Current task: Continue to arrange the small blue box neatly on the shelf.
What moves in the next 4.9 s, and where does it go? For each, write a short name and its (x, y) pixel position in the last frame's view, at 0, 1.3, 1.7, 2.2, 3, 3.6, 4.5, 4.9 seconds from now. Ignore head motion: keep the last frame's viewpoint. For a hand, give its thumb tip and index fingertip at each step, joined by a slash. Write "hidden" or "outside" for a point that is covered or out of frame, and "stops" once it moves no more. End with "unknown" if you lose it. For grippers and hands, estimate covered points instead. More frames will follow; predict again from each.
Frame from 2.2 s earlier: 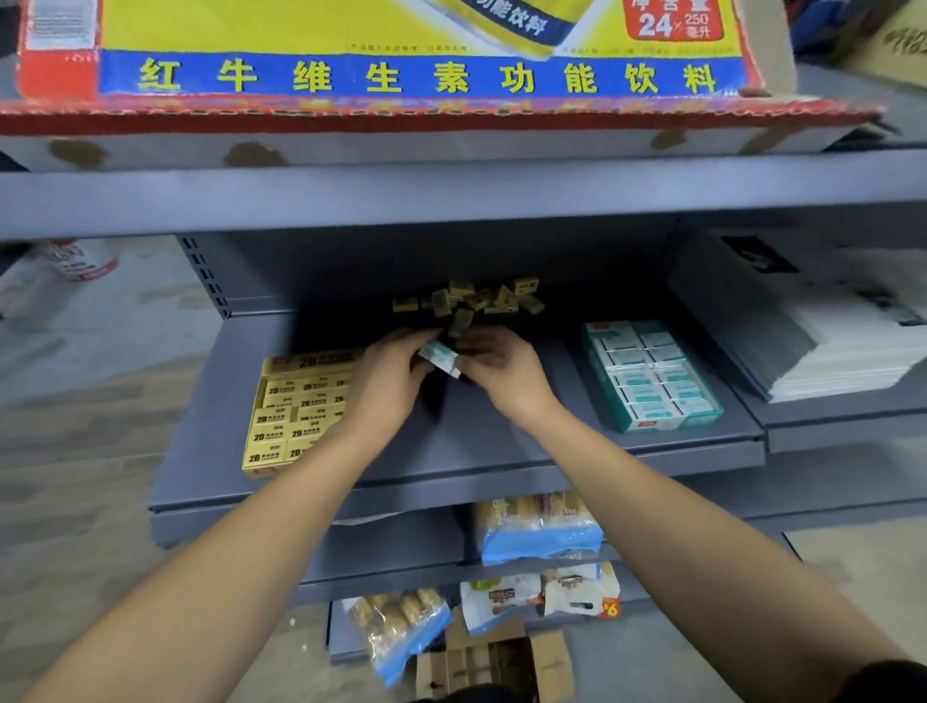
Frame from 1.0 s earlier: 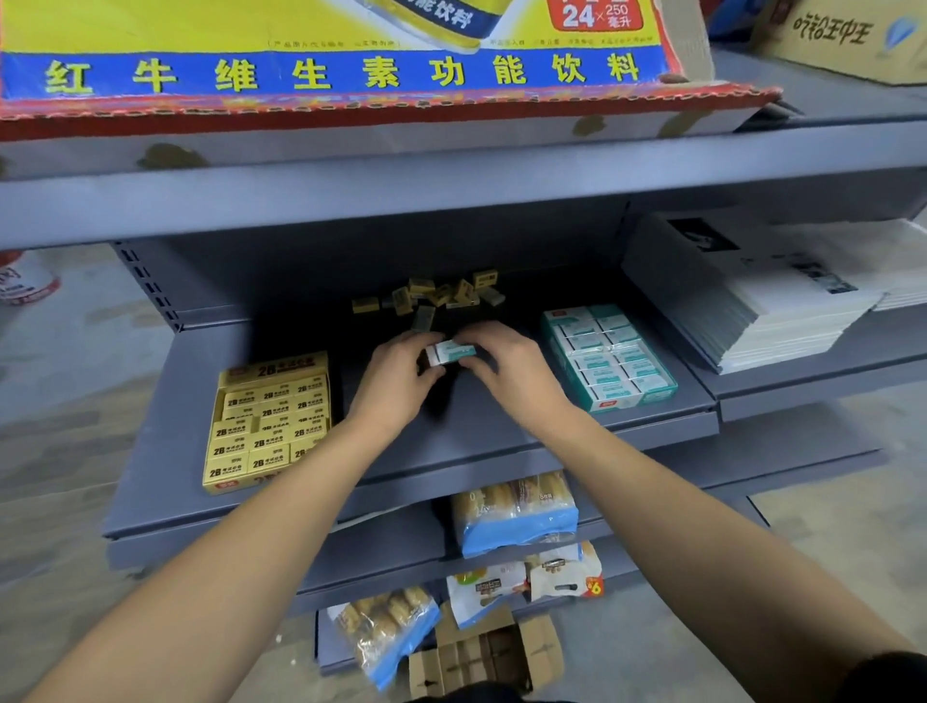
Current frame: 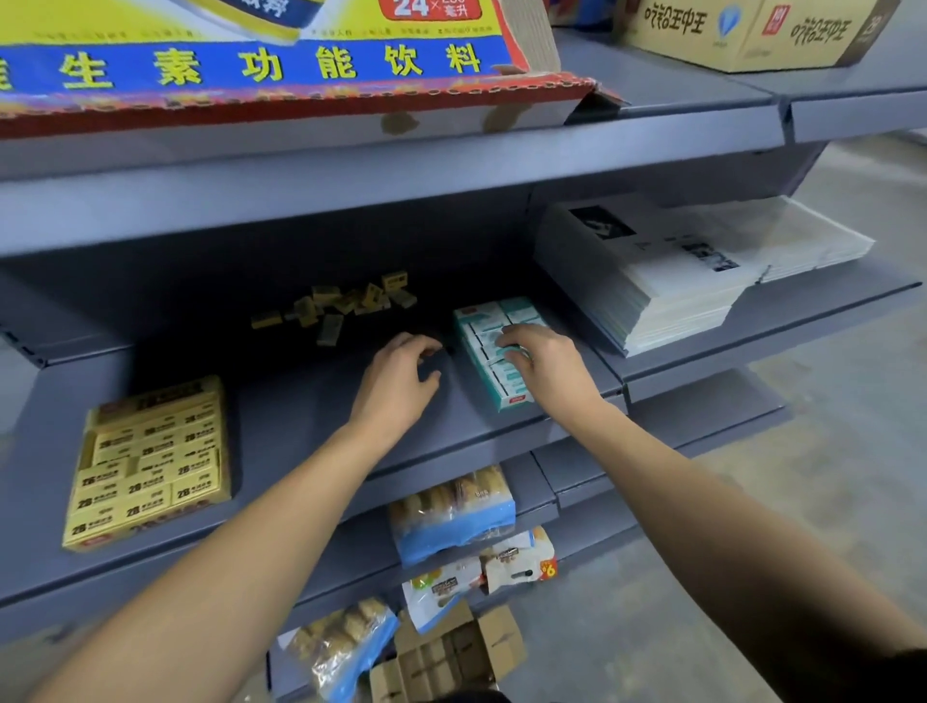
small blue-and-white box: (330, 330) (330, 334) (332, 336) (305, 347) (458, 320) (544, 344) hidden hidden
left hand: (434, 369)/(437, 342) (280, 362)/(274, 337) (282, 357)/(275, 332) (290, 362)/(285, 335) (425, 336)/(423, 305) (479, 338)/(482, 312) (296, 358)/(291, 339) (266, 356)/(259, 336)
right hand: (512, 352)/(500, 342) (317, 345)/(323, 329) (345, 338)/(334, 315) (317, 357)/(300, 320) (475, 335)/(459, 317) (558, 349)/(539, 340) (335, 350)/(324, 335) (308, 344)/(304, 335)

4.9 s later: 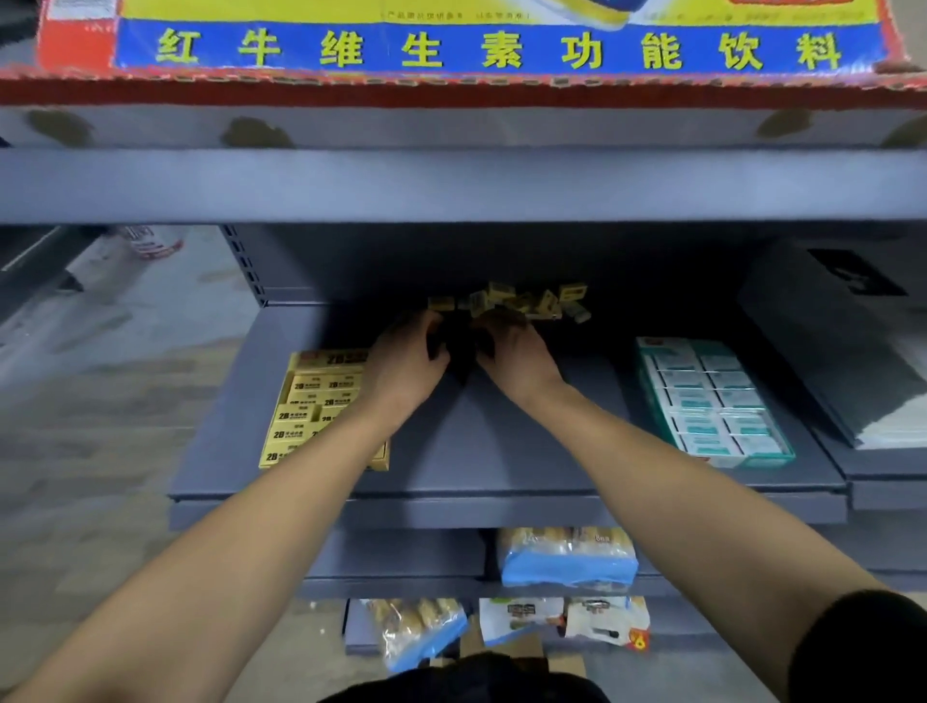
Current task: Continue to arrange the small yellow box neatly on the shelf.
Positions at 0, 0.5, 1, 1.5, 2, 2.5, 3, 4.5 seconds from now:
small yellow box: hidden hidden (473, 330) (490, 349) (494, 350) (515, 347) (506, 352) hidden
left hand: (443, 343)/(440, 322) (446, 336)/(443, 308) (456, 347)/(449, 313) (473, 367)/(476, 316) (481, 366)/(482, 339) (489, 367)/(488, 337) (487, 357)/(492, 331) (257, 416)/(266, 392)
right hand: (478, 339)/(474, 328) (483, 315)/(479, 295) (483, 348)/(485, 315) (504, 352)/(500, 333) (499, 364)/(510, 342) (522, 351)/(519, 335) (516, 366)/(516, 343) (333, 417)/(330, 413)

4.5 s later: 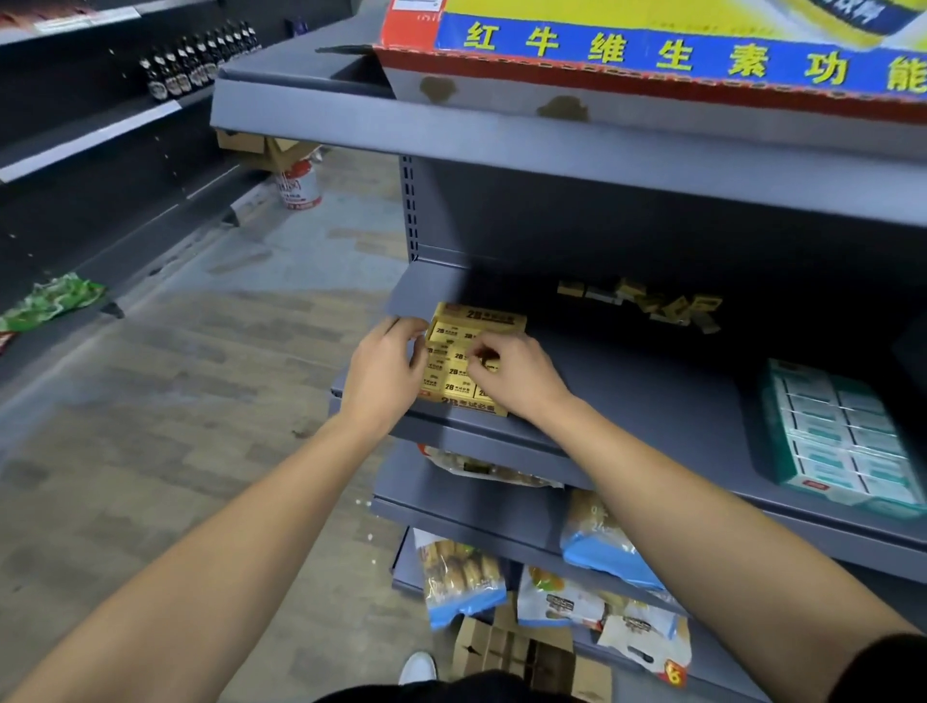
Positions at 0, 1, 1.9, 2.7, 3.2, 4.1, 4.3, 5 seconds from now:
small yellow box: hidden hidden (635, 325) (616, 353) (611, 352) (439, 335) (442, 337) hidden
left hand: (417, 342)/(425, 325) (595, 323)/(593, 308) (593, 335)/(599, 309) (587, 360)/(596, 334) (592, 358)/(600, 338) (435, 337)/(439, 321) (433, 337)/(435, 322) (511, 336)/(515, 316)
right hand: (471, 360)/(466, 357) (647, 330)/(646, 301) (621, 338)/(637, 305) (629, 370)/(621, 335) (614, 366)/(614, 344) (502, 369)/(498, 361) (502, 367)/(498, 366) (543, 355)/(540, 335)

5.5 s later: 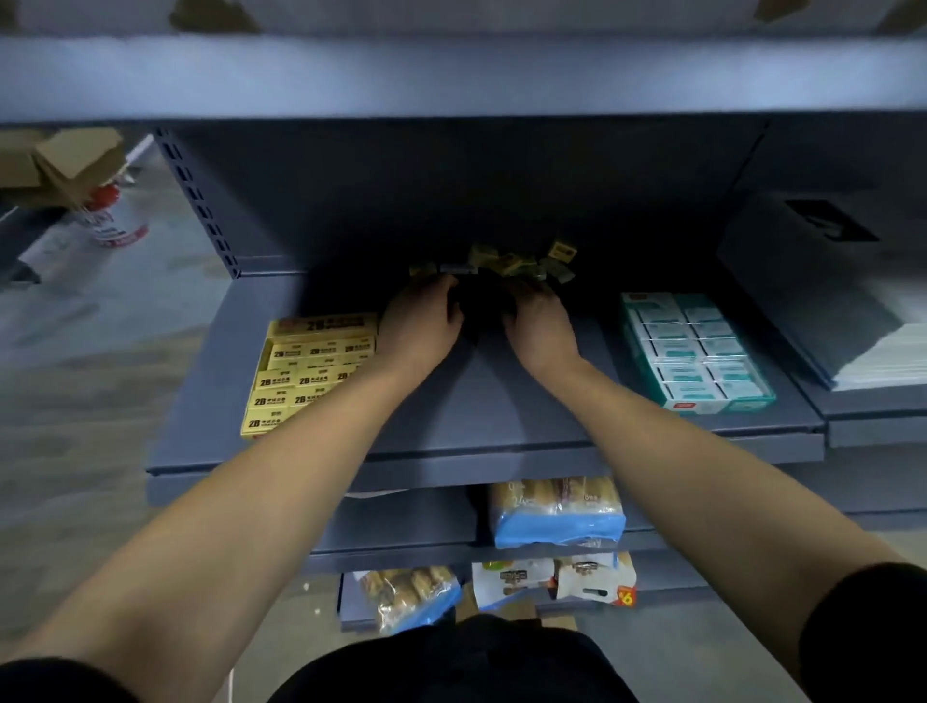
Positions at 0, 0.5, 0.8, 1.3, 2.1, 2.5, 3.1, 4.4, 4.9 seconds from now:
small yellow box: hidden hidden hidden (473, 328) (490, 334) (494, 331) (367, 323) hidden hidden
left hand: (457, 300)/(455, 281) (460, 288)/(460, 271) (452, 301)/(449, 274) (453, 341)/(458, 316) (469, 332)/(475, 313) (483, 341)/(487, 314) (316, 340)/(332, 317) (411, 312)/(413, 293) (403, 293)/(402, 276)
right hand: (510, 300)/(501, 277) (514, 264)/(503, 246) (502, 291)/(503, 253) (483, 341)/(482, 306) (489, 341)/(502, 308) (505, 325)/(502, 316) (382, 329)/(376, 315) (452, 315)/(440, 302) (417, 285)/(420, 261)

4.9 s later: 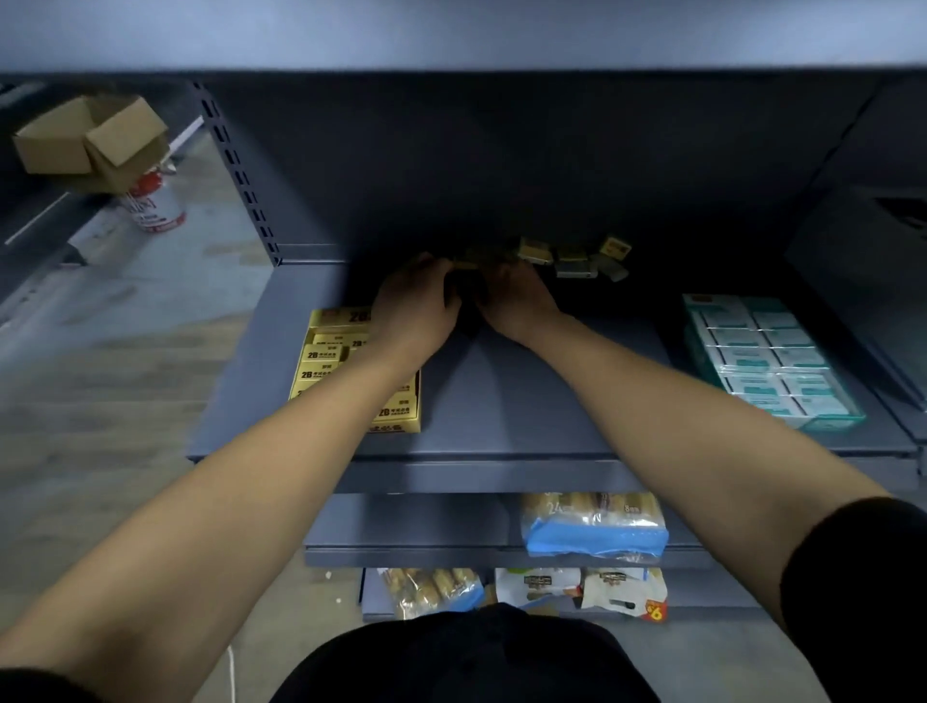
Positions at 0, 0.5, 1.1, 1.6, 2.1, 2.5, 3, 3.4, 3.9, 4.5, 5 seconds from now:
small yellow box: (466, 262) (469, 276) (504, 311) (523, 325) (526, 314) (539, 318) (520, 313) (393, 325) (362, 347) hidden hidden
left hand: (452, 286)/(452, 268) (442, 291)/(442, 280) (484, 324)/(483, 298) (508, 332)/(514, 293) (514, 330)/(512, 303) (525, 328)/(528, 291) (499, 326)/(505, 294) (319, 351)/(352, 312) (271, 365)/(306, 333) (442, 313)/(448, 283) (504, 297)/(505, 279)
right hand: (466, 278)/(468, 254) (470, 272)/(467, 268) (514, 321)/(510, 290) (547, 310)/(533, 312) (540, 326)/(543, 318) (547, 311)/(552, 288) (531, 327)/(527, 306) (411, 329)/(398, 315) (370, 351)/(361, 346) (488, 320)/(478, 298) (543, 295)/(536, 279)

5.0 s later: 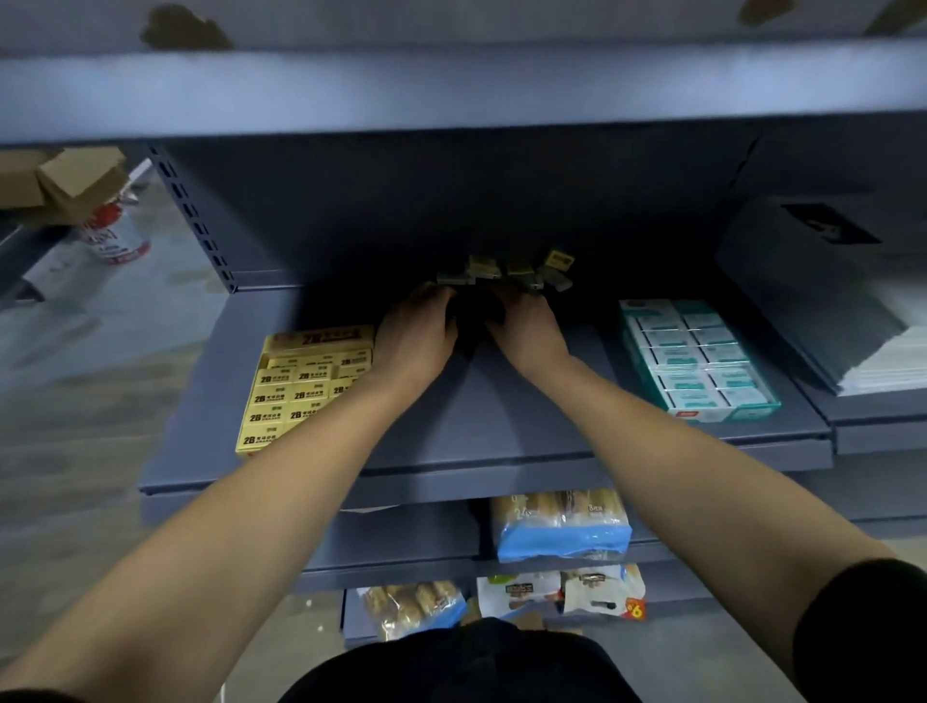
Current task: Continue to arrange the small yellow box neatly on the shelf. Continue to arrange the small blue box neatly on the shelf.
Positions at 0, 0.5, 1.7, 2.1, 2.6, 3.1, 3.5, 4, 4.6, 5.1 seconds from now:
small yellow box: (484, 267) (480, 266) (476, 342) (480, 340) (485, 331) (439, 329) (345, 361) (346, 369) hidden hidden
left hand: (450, 312)/(452, 294) (431, 303)/(430, 282) (457, 354)/(457, 311) (460, 350)/(466, 319) (473, 345)/(473, 307) (426, 343)/(424, 314) (274, 360)/(288, 337) (285, 362)/(286, 344) (464, 322)/(466, 305) (475, 305)/(475, 291)
right hand: (490, 307)/(483, 292) (495, 276)/(488, 258) (496, 334)/(487, 320) (489, 354)/(493, 321) (499, 326)/(500, 309) (450, 335)/(448, 319) (360, 360)/(355, 347) (354, 370)/(350, 366) (501, 329)/(496, 312) (517, 299)/(517, 273)

